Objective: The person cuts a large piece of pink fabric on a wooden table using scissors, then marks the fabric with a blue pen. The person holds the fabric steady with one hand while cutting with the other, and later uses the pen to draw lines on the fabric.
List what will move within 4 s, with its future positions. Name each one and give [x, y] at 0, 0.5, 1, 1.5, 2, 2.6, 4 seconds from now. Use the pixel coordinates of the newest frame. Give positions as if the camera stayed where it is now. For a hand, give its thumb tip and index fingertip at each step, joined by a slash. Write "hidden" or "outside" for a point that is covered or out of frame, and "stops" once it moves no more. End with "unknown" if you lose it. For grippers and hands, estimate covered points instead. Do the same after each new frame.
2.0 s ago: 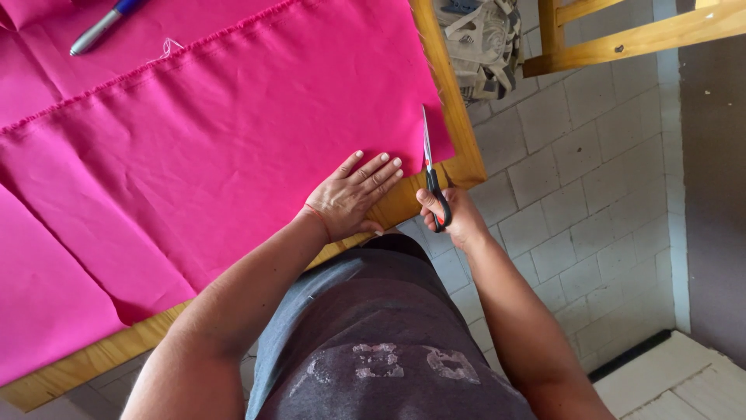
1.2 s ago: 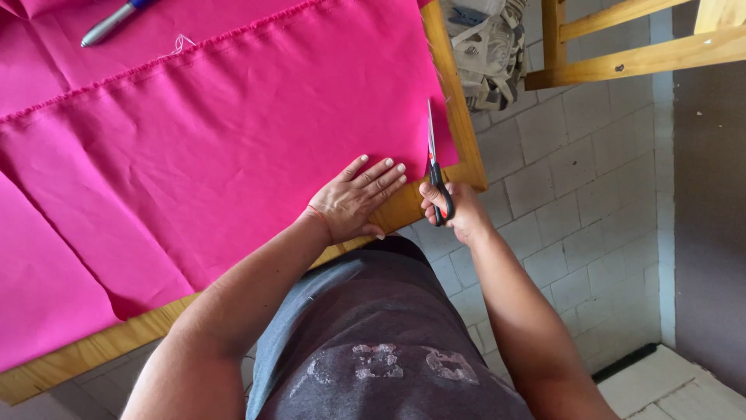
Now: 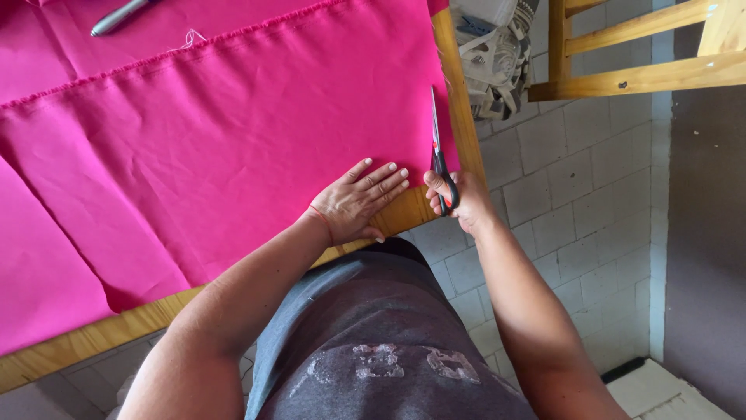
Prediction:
black and red scissors: [438, 153] [438, 146] [439, 140] [439, 133] [440, 133] [482, 126] [457, 134]
left hand: [382, 245]/[407, 183] [381, 244]/[406, 184] [381, 245]/[406, 185] [381, 244]/[405, 185] [382, 246]/[406, 185] [380, 258]/[410, 190] [444, 194]/[428, 117]
right hand: [423, 167]/[429, 194] [424, 163]/[430, 189] [424, 154]/[429, 181] [424, 150]/[429, 176] [427, 149]/[433, 174] [485, 162]/[505, 156] [450, 156]/[463, 171]

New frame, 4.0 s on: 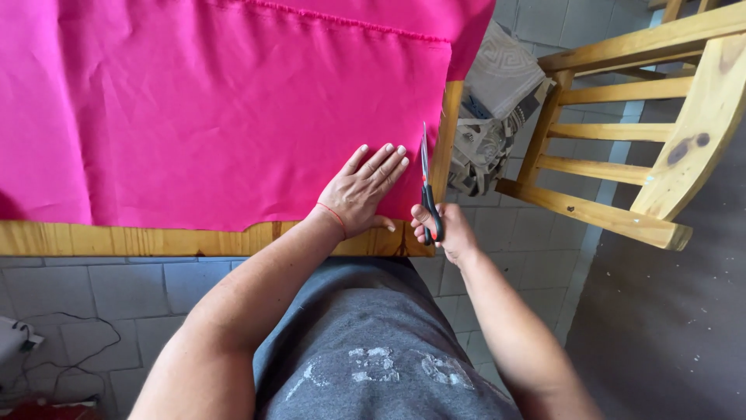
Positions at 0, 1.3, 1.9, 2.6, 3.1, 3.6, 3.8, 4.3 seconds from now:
black and red scissors: [427, 188] [433, 180] [453, 160] [454, 160] [454, 155] stops
right hand: [413, 204]/[419, 223] [415, 202]/[429, 217] [453, 192]/[468, 193] [454, 191]/[468, 191] [454, 187]/[467, 186] stops

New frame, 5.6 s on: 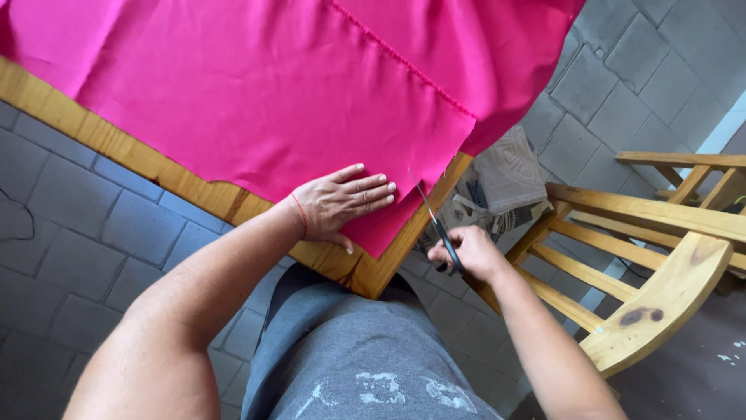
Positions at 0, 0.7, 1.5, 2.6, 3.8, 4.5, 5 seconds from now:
black and red scissors: [435, 222] [479, 115] [441, 23] [429, 34] stops
blue and silver pen: hidden outside outside [366, 176] [380, 225] stops
left hand: [346, 264]/[391, 201] [347, 264]/[392, 201] [252, 154]/[282, 64] [180, 53]/outside [130, 29]/outside outside outside
right hand: [425, 254]/[436, 252] [484, 150]/[496, 148] outside [367, 160]/[374, 158] [386, 217]/[398, 218] [400, 222]/[405, 216] [395, 221]/[402, 219]

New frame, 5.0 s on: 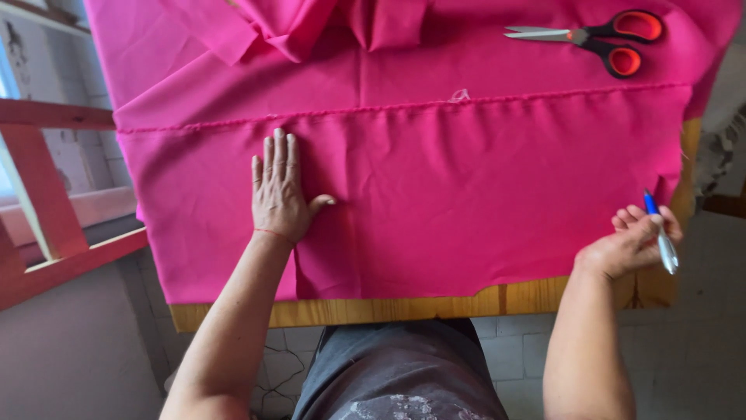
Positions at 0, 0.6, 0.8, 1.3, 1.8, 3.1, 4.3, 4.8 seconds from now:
blue and silver pen: [660, 232] [478, 177] [454, 160] [496, 156] [481, 158] outside outside outside
wooden chair with slatted back: [727, 203] [727, 203] [727, 203] [727, 203] [727, 203] [727, 203] outside outside
left hand: [338, 198]/[289, 139] [337, 203]/[294, 137] [338, 202]/[295, 136] [336, 202]/[292, 137] [336, 201]/[293, 136] [570, 352]/[546, 284] [696, 221]/[657, 181] [671, 246]/[614, 214]
right hand: [658, 218]/[664, 213] [469, 165]/[477, 159] [446, 151]/[448, 141] [488, 145]/[494, 140] [473, 146]/[480, 141] outside outside unknown

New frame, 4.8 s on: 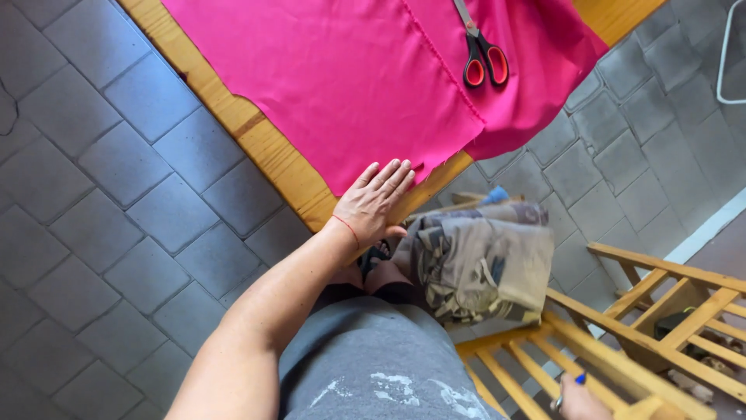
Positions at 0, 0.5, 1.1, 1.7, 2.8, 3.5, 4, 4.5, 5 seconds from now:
blue and silver pen: [574, 367] [586, 388] [613, 89] [523, 151] [505, 159] [506, 155] [503, 160] [510, 162] [504, 163]
wooden chair with slatted back: [556, 367] [571, 386] [615, 339] stops
left hand: [406, 240]/[414, 175] [434, 262]/[445, 194] [499, 224]/[475, 176] [505, 208]/[475, 174] [510, 202]/[481, 176] stops

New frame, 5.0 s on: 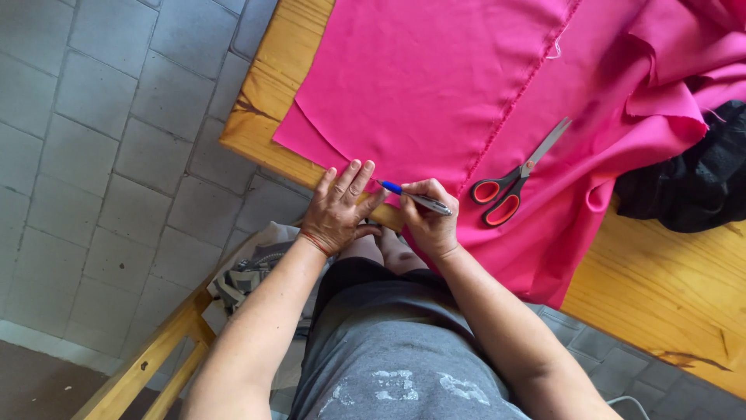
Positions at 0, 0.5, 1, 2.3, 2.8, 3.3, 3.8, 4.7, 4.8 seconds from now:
blue and silver pen: [414, 197] [420, 195] [423, 194] [425, 193] [417, 197] [420, 195] [430, 190] [439, 185] [440, 185]
right hand: [401, 195]/[402, 189] [405, 192]/[407, 187] [409, 190]/[410, 185] [411, 189]/[412, 183] [405, 192]/[406, 187] [407, 189]/[409, 185] [417, 185]/[418, 179] [426, 181]/[428, 175] [427, 180]/[429, 174]

